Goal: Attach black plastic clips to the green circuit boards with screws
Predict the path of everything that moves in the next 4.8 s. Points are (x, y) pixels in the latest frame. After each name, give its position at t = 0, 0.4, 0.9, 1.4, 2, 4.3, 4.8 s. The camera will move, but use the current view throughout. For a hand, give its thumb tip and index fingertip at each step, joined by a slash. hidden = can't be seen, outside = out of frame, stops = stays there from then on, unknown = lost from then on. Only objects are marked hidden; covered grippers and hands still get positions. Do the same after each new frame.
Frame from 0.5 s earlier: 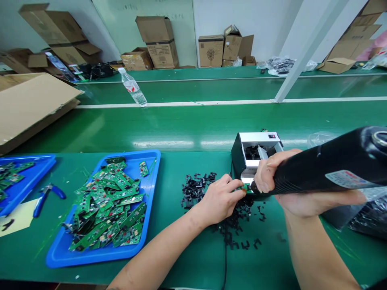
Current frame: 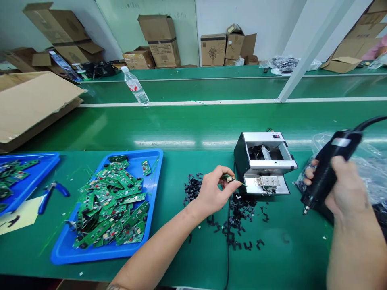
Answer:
black electric screwdriver: (311, 182) (304, 186) (299, 189) (299, 189) (299, 189) (294, 187) (308, 183)
green circuit board: (229, 179) (225, 172) (228, 175) (229, 180) (235, 196) (246, 188) (246, 188)
black plastic clip: hidden hidden hidden (240, 225) (248, 199) hidden hidden
left hand: (240, 182)/(233, 178) (235, 174)/(227, 180) (234, 177)/(230, 182) (233, 181)/(231, 182) (239, 200)/(236, 197) (234, 192)/(240, 196) (233, 192)/(241, 197)

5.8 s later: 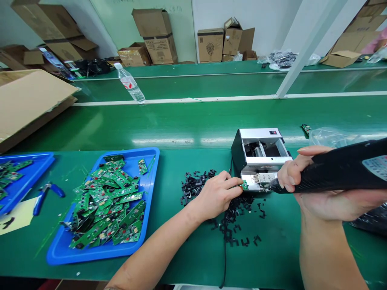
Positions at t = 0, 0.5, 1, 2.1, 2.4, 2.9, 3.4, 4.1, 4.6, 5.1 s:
black electric screwdriver: (336, 168) (328, 147) (315, 141) (341, 168) (334, 169) (337, 174) (326, 161) (323, 165) (328, 161) (289, 175)
green circuit board: (243, 185) (244, 186) (244, 185) (244, 187) (244, 186) (243, 186) (243, 185) (244, 186) (216, 166) (198, 133)
left hand: (230, 190)/(237, 193) (232, 190)/(238, 193) (231, 190)/(238, 193) (231, 190)/(238, 193) (232, 191)/(237, 193) (232, 190)/(237, 193) (233, 191)/(238, 193) (233, 190)/(238, 193) (218, 165)/(220, 164) (194, 144)/(198, 132)
right hand: outside/(302, 152) outside/(289, 130) (380, 162)/(271, 136) outside/(321, 148) outside/(307, 152) outside/(311, 150) outside/(287, 149) outside/(277, 163) (337, 149)/(321, 152) (284, 169)/(288, 164)

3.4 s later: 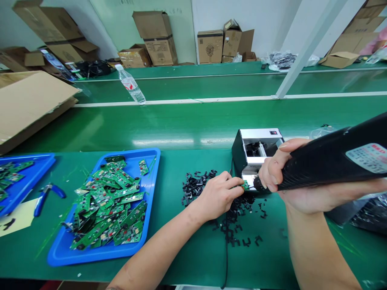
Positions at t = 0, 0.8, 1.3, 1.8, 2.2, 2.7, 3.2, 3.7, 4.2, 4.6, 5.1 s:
black electric screwdriver: (327, 160) (324, 164) (328, 161) (290, 175) (297, 181) stops
green circuit board: (244, 185) (245, 186) (217, 166) (199, 134) (202, 135) stops
green circuit board: hidden hidden hidden hidden hidden (120, 165) (130, 161) (215, 188) (227, 197) (231, 190) (226, 199)
black plastic clip: hidden hidden hidden hidden hidden hidden (204, 198) (235, 204) (241, 207) (242, 207) (241, 198)
left hand: (233, 191)/(239, 193) (234, 190)/(238, 194) (218, 165)/(221, 164) (194, 144)/(198, 133) (138, 171)/(133, 162) (134, 171)/(134, 169) (127, 154)/(124, 154) (221, 197)/(223, 186) (236, 200)/(229, 198) (234, 187)/(226, 192) (230, 200)/(229, 201)
right hand: outside/(288, 149) outside/(278, 163) (337, 149)/(321, 152) (284, 169)/(288, 164) (252, 189)/(243, 179) (209, 203)/(205, 200) (209, 201)/(207, 202) (239, 202)/(235, 203) (248, 204)/(244, 204) (246, 203)/(242, 204) (245, 206)/(241, 205)

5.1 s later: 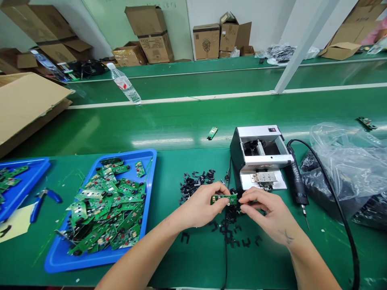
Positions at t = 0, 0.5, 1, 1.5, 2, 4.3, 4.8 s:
black electric screwdriver: (297, 179) (297, 179) (297, 179) (297, 179) (297, 179) hidden (335, 165)
green circuit board: (225, 199) (227, 200) (227, 200) (228, 202) (236, 199) (246, 186) (245, 186)
left hand: (228, 200)/(228, 201) (228, 202)/(228, 203) (229, 202)/(228, 203) (231, 208)/(229, 205) (234, 198)/(237, 202) (232, 191)/(242, 191) (236, 193)/(242, 191)

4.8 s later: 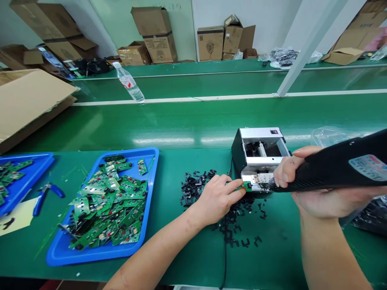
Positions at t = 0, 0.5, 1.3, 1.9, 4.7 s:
black electric screwdriver: (336, 167) (336, 168) (336, 169) (318, 145) (329, 164)

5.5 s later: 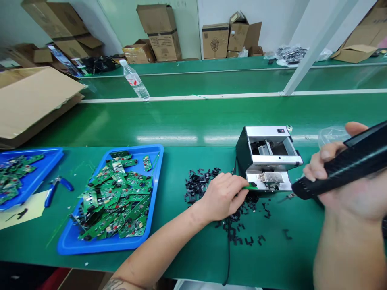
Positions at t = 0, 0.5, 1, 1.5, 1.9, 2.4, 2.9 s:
black electric screwdriver: (348, 161) (319, 177) (301, 187) stops
green circuit board: (250, 186) (231, 176) (232, 175) (237, 183) (239, 192) stops
black plastic clip: hidden hidden hidden (234, 237) (251, 196) stops
left hand: (246, 192)/(247, 188) (244, 183)/(234, 185) (241, 180)/(234, 185) (237, 183)/(237, 184) (241, 193)/(241, 191) (240, 193)/(240, 193) (242, 194)/(241, 195)

